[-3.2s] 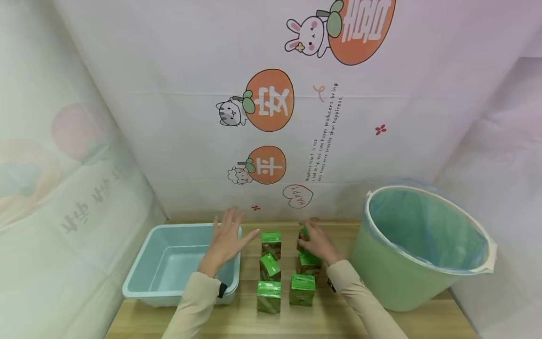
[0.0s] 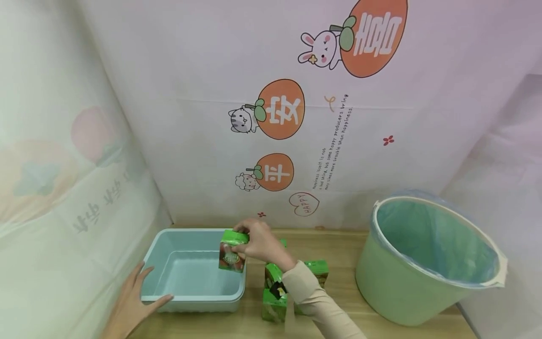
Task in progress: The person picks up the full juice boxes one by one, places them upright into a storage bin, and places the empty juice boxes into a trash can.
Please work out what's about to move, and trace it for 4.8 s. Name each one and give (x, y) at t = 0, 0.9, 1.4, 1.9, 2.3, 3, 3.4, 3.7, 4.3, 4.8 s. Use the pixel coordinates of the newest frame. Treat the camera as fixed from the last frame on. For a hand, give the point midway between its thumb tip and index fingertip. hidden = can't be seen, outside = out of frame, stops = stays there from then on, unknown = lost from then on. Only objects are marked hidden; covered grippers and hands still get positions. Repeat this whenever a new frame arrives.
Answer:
green juice box: (233, 250) (215, 281) stops
right hand: (237, 241) (220, 278) (226, 280) (224, 279) (221, 272) (259, 236) (276, 239) (280, 245) (283, 246) (280, 242)

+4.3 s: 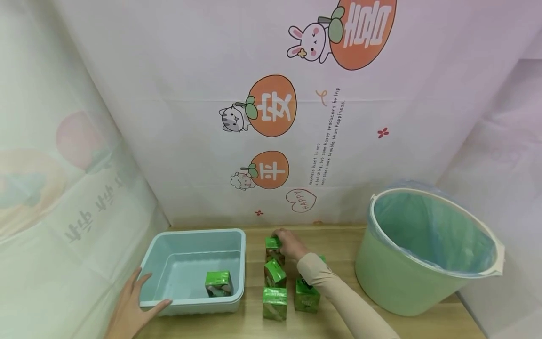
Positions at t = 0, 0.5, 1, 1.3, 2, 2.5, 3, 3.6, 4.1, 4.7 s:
green juice box: (274, 249) (272, 245) (263, 233) (250, 228) (218, 241) (214, 255) (213, 263) (215, 265) stops
right hand: (281, 244) (278, 240) (267, 226) (255, 221) (223, 236) (217, 249) (218, 261) (220, 262) (219, 260) (227, 252)

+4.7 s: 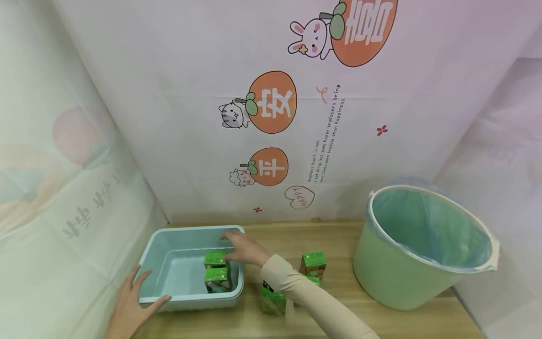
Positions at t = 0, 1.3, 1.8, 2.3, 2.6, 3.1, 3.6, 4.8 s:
green juice box: (313, 265) (313, 265) (313, 265) (313, 264) (312, 264) (307, 255) (283, 242) (187, 261)
right hand: (227, 249) (308, 250) (316, 263) (317, 264) (316, 263) (310, 251) (284, 237) (188, 255)

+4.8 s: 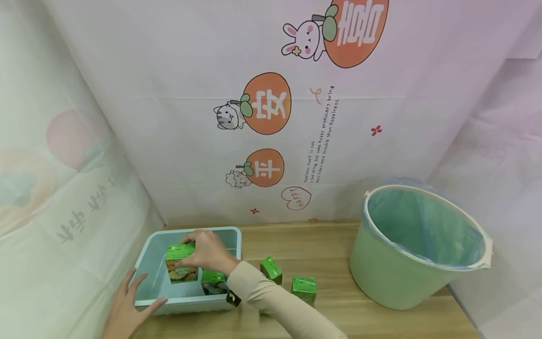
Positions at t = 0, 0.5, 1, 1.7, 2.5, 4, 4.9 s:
green juice box: (182, 263) (174, 279) (179, 286) (180, 289) stops
right hand: (183, 256) (175, 273) (183, 285) (184, 286) (210, 266) (266, 265) (273, 264)

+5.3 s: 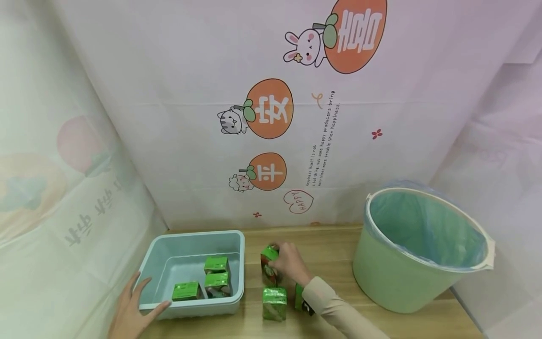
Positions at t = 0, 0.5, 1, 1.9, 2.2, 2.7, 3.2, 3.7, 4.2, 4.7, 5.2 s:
green juice box: (270, 264) (257, 243) (232, 236) (186, 260) (178, 264) (182, 272) (187, 275) stops
right hand: (275, 257) (258, 232) (230, 227) (183, 250) (176, 256) (181, 267) (189, 273) (189, 272) (192, 267) (216, 268) (241, 276)

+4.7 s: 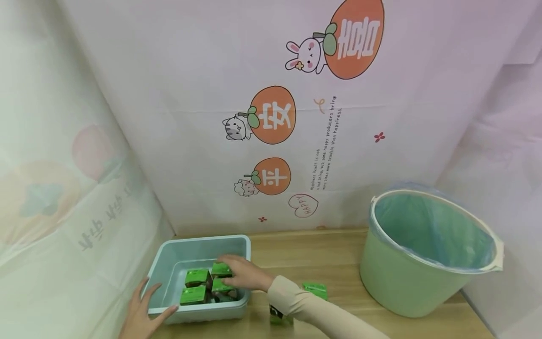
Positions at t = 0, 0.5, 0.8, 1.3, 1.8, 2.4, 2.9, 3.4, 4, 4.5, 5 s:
left hand: (174, 294) (174, 295) (173, 295) (174, 295) (172, 296) (173, 295) (173, 295) (172, 295) (183, 287) (234, 283) (287, 296)
right hand: (222, 271) (247, 279) (262, 285) (298, 265) (351, 237) (379, 232) (439, 237) (467, 246) unknown

